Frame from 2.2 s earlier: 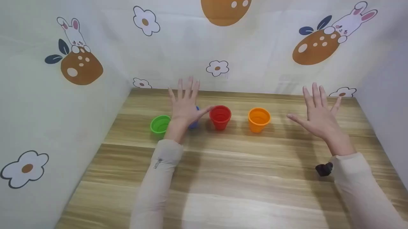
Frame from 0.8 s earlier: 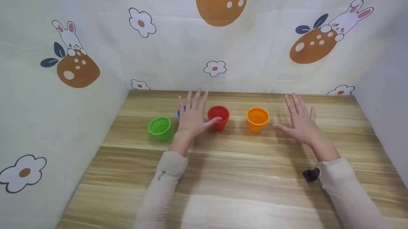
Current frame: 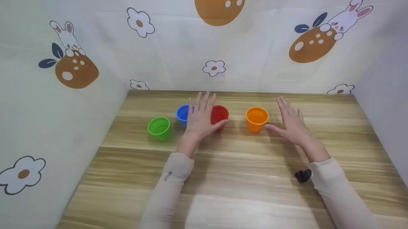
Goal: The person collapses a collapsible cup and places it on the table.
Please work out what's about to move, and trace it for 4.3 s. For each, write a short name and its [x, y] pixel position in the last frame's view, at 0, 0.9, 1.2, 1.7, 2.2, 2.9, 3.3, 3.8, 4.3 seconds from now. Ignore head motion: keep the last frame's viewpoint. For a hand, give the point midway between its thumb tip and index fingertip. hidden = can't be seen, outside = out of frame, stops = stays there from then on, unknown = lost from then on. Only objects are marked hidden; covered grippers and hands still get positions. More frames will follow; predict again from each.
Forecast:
left hand: [219, 109] [229, 110] [235, 110] [246, 113] [252, 115] [248, 119] stops

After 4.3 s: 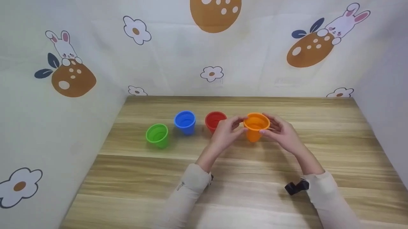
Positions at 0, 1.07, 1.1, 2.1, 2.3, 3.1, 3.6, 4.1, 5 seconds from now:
orange collapsible cup: [256, 126] [255, 131] [255, 132] [256, 138] [256, 136] [253, 138] [252, 140] [253, 141] [253, 135]
left hand: [245, 125] [246, 126] [246, 126] [245, 127] [248, 128] [248, 131] [246, 132] [247, 134] [245, 128]
right hand: [259, 124] [261, 128] [261, 128] [261, 131] [262, 130] [262, 131] [259, 134] [258, 136] [263, 133]

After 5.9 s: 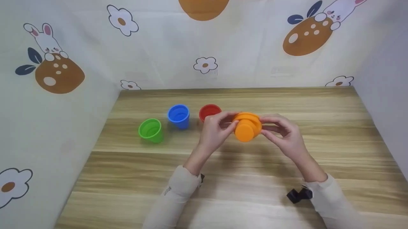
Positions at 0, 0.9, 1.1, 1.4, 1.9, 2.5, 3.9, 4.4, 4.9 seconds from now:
orange collapsible cup: [247, 127] [252, 129] [254, 129] [255, 132] stops
left hand: [237, 119] [242, 124] [243, 124] [245, 125] [248, 126] [246, 129] stops

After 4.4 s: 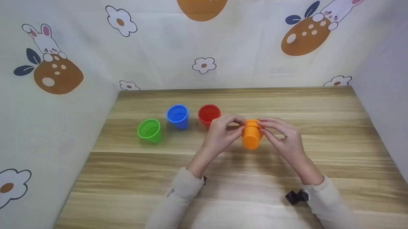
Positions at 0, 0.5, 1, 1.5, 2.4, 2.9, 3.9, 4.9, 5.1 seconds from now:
left hand: [243, 128] [243, 127] [243, 126] [243, 125] [243, 127] [245, 125] [251, 132] [245, 126] [245, 125]

